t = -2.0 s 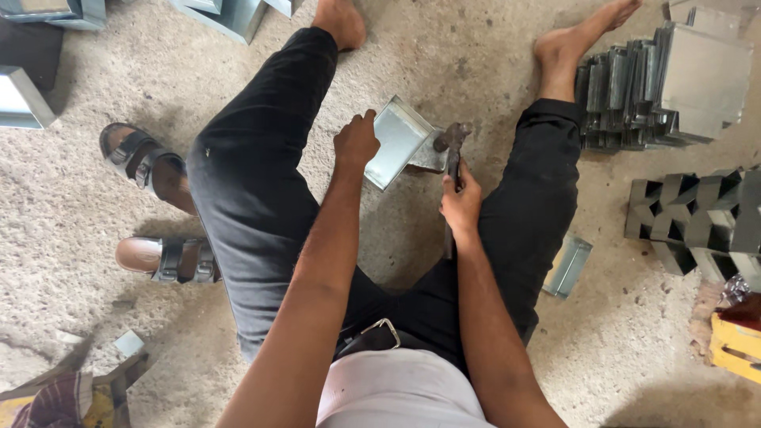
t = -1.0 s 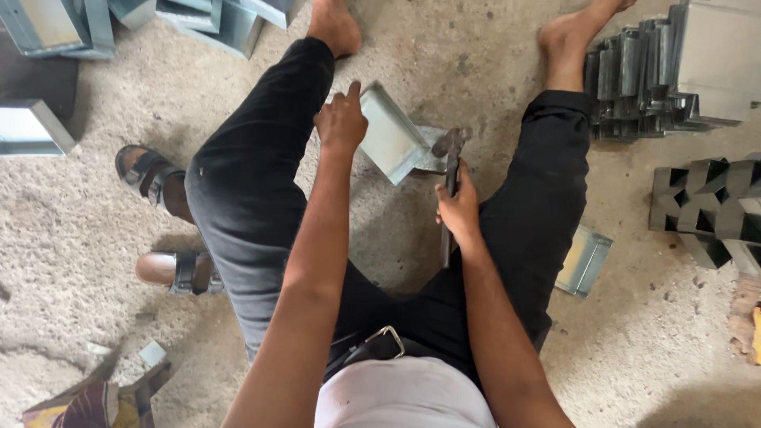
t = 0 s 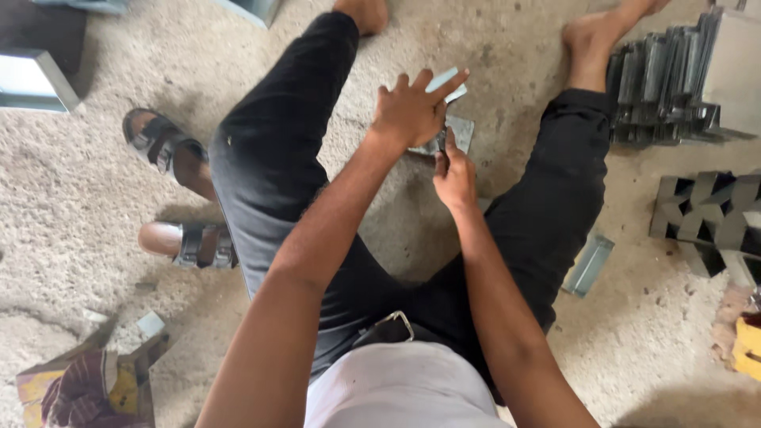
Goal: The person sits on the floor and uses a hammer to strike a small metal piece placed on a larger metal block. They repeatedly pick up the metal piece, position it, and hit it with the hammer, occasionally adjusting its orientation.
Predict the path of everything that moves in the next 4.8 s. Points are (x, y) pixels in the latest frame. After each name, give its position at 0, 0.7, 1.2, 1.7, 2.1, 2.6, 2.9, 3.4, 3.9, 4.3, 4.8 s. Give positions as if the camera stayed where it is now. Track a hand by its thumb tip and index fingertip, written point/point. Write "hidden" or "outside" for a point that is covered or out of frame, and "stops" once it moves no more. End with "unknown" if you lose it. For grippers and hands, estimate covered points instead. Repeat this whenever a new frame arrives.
ball-peen hammer: (442, 145) (438, 150) (435, 150) (427, 159) (426, 158) (441, 147) (461, 154) (490, 153) (491, 189) (488, 189) (561, 210)
folded sheet-metal tray: (438, 95) (439, 90) (439, 90) (436, 93) (433, 91) (396, 83) (393, 112) (416, 134) (416, 139) (420, 139) (457, 120)
left hand: (442, 105)/(464, 72) (444, 102)/(466, 68) (445, 104)/(466, 70) (442, 109)/(464, 73) (442, 105)/(462, 67) (382, 69)/(382, 13) (357, 108)/(344, 72) (439, 123)/(423, 129) (444, 117)/(424, 128) (446, 115)/(426, 127) (418, 119)/(421, 123)
right hand: (441, 152)/(452, 122) (441, 158)/(448, 128) (438, 158)/(445, 129) (429, 162)/(435, 133) (425, 164)/(431, 135) (440, 161)/(456, 139) (452, 165)/(469, 143) (475, 170)/(500, 146) (482, 201)/(506, 170) (471, 206)/(495, 178) (514, 241)/(567, 206)

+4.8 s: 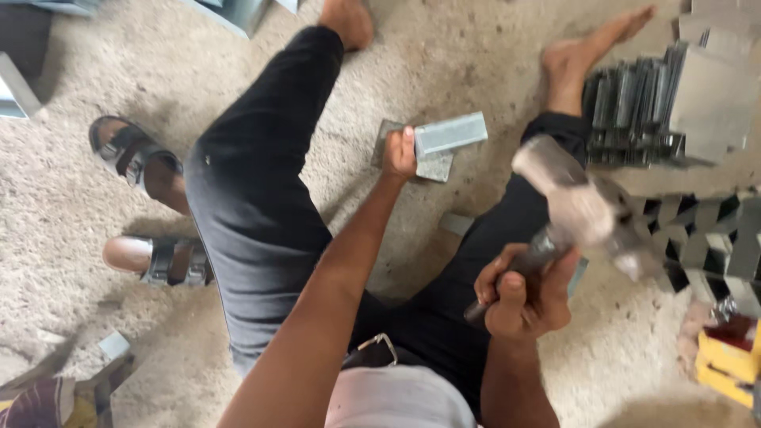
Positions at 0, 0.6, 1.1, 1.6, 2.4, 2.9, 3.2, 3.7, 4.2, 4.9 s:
ball-peen hammer: (553, 238) (446, 185) (512, 199) (457, 190) (486, 169) (496, 167) (465, 176) (615, 188) (509, 153) (548, 158)
folded sheet-metal tray: (447, 136) (451, 126) (392, 131) (391, 149) (399, 164) (398, 165) (400, 161) (410, 146) (409, 147) (447, 131)
left hand: (409, 133)/(412, 137) (412, 130)/(412, 132) (431, 136)/(414, 141) (428, 139)/(417, 131) (404, 141)/(423, 132) (407, 139)/(422, 131) (407, 134)/(422, 125) (422, 144)/(426, 131) (423, 140)/(424, 133) (416, 146)/(418, 127)
right hand: (506, 267)/(558, 234) (456, 218)/(470, 183) (495, 210)/(521, 184) (451, 199)/(464, 179) (470, 205)/(490, 181) (477, 197)/(501, 172) (456, 193)/(476, 168) (549, 215)/(606, 194) (488, 183)/(513, 158) (505, 214)/(549, 176)

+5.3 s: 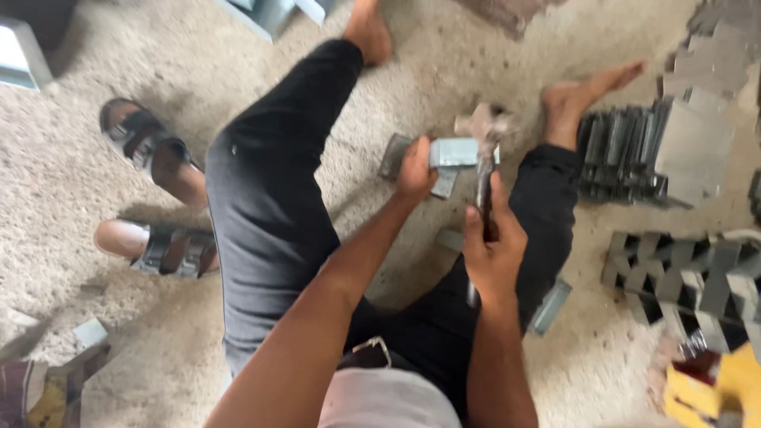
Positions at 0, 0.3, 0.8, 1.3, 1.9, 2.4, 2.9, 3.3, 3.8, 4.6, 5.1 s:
ball-peen hammer: (485, 172) (459, 179) (465, 188) (492, 185) (498, 195) (480, 177) (459, 196) (445, 199) (439, 180) (436, 182) (442, 177)
folded sheet-metal tray: (459, 152) (464, 153) (465, 148) (421, 153) (417, 149) (412, 147) (414, 158) (446, 124) (456, 127) (451, 128) (450, 124)
left hand: (428, 165)/(431, 146) (432, 164)/(432, 147) (436, 164)/(440, 141) (436, 147)/(441, 137) (430, 142)/(433, 135) (426, 143)/(430, 135) (394, 133)/(404, 94) (440, 136)/(469, 107) (472, 133)/(478, 119) (470, 130)/(479, 116) (465, 133)/(473, 119)
right hand: (468, 209)/(490, 176) (455, 210)/(471, 178) (462, 214)/(480, 184) (482, 202)/(505, 179) (483, 210)/(505, 189) (473, 200)/(491, 178) (452, 209)/(465, 191) (446, 201)/(433, 211) (440, 178)/(433, 191) stops

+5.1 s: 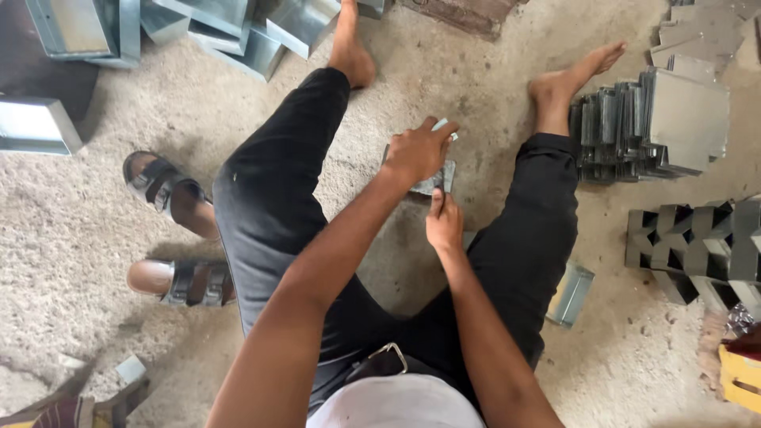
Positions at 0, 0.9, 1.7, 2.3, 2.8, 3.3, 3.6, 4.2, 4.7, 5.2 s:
ball-peen hammer: (439, 188) (427, 198) (424, 195) (449, 206) (481, 176) (442, 185) (464, 184) (455, 202) (468, 208) (526, 206)
folded sheet-metal tray: (434, 137) (432, 143) (427, 143) (392, 175) (392, 185) (391, 193) (395, 192) (392, 190) (415, 144) (436, 151)
left hand: (449, 142)/(455, 129) (447, 149)/(450, 134) (440, 155)/(446, 124) (363, 161)/(356, 144) (381, 157)/(381, 141) (377, 161)/(374, 147) (380, 155)/(377, 147) (386, 155)/(378, 137) (421, 164)/(421, 162) (396, 146)/(403, 157)
right hand: (434, 188)/(435, 201) (427, 200)/(429, 211) (421, 196)/(421, 203) (442, 211)/(440, 225) (469, 207)/(478, 194) (441, 210)/(447, 190) (459, 209)/(472, 187) (451, 211)/(459, 199) (458, 217)/(472, 205) (491, 246)/(529, 221)

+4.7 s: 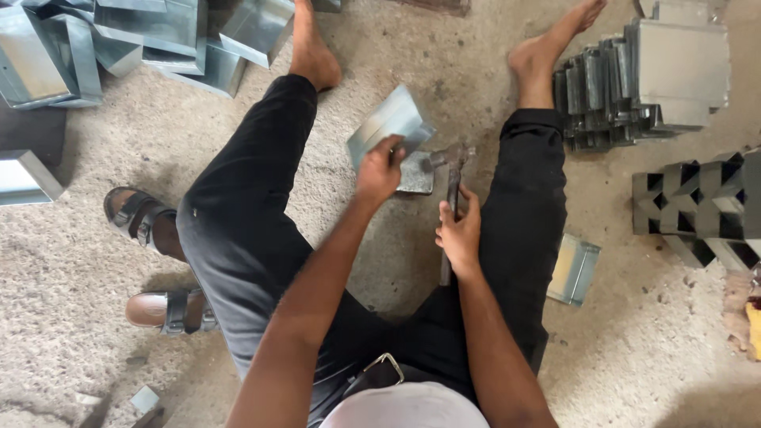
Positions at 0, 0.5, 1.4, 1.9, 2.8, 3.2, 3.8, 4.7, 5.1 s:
ball-peen hammer: (453, 190) (413, 212) (328, 206) (429, 185) (436, 198) (433, 212) (540, 214) stops
folded sheet-metal tray: (389, 131) (413, 134) (409, 129) (373, 156) (378, 155) (381, 168) hidden hidden hidden
folded sheet-metal tray: (572, 270) (572, 270) (572, 270) (572, 270) (572, 270) (572, 270) (582, 281) (508, 169) (391, 192)
left hand: (397, 151)/(399, 148) (370, 135)/(381, 145) (369, 136)/(382, 148) (390, 130)/(387, 144) (383, 144)/(375, 125) (347, 151)/(324, 126) (238, 102)/(238, 97) (375, 127)/(402, 128) (376, 168)/(383, 149)
right hand: (441, 202)/(457, 187) (458, 240)/(494, 209) (409, 220)/(417, 191) (459, 214)/(477, 184) (440, 196)/(454, 177) (430, 216)/(439, 194) (598, 234)/(621, 229) (571, 197)/(571, 195) (436, 179)/(427, 176)

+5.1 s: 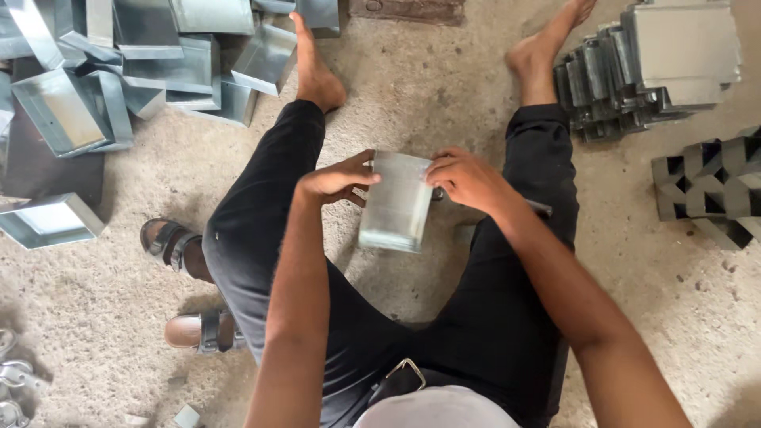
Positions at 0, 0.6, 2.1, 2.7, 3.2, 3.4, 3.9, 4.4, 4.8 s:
ball-peen hammer: (505, 202) (457, 155) (490, 150) (416, 149) (418, 153) (416, 174) (354, 179) (425, 158) (426, 170)
folded sheet-metal tray: (397, 201) (385, 190) (381, 167) (382, 165) (382, 164) (384, 159) (432, 141) (402, 165) (396, 177)
left hand: (378, 177)/(385, 160) (371, 167)/(382, 151) (388, 153)/(388, 144) (388, 153)/(387, 150) (387, 150)/(387, 147) (380, 155)/(378, 139) (395, 170)/(384, 152) (376, 173)/(357, 149) (368, 168)/(369, 133)
right hand: (436, 183)/(427, 182) (455, 160)/(462, 138) (474, 173)/(516, 145) (432, 173)/(442, 157) (431, 172)/(441, 145) (429, 191)/(445, 158) (397, 197)/(400, 159) (445, 178)/(457, 149) (441, 194)/(459, 161)

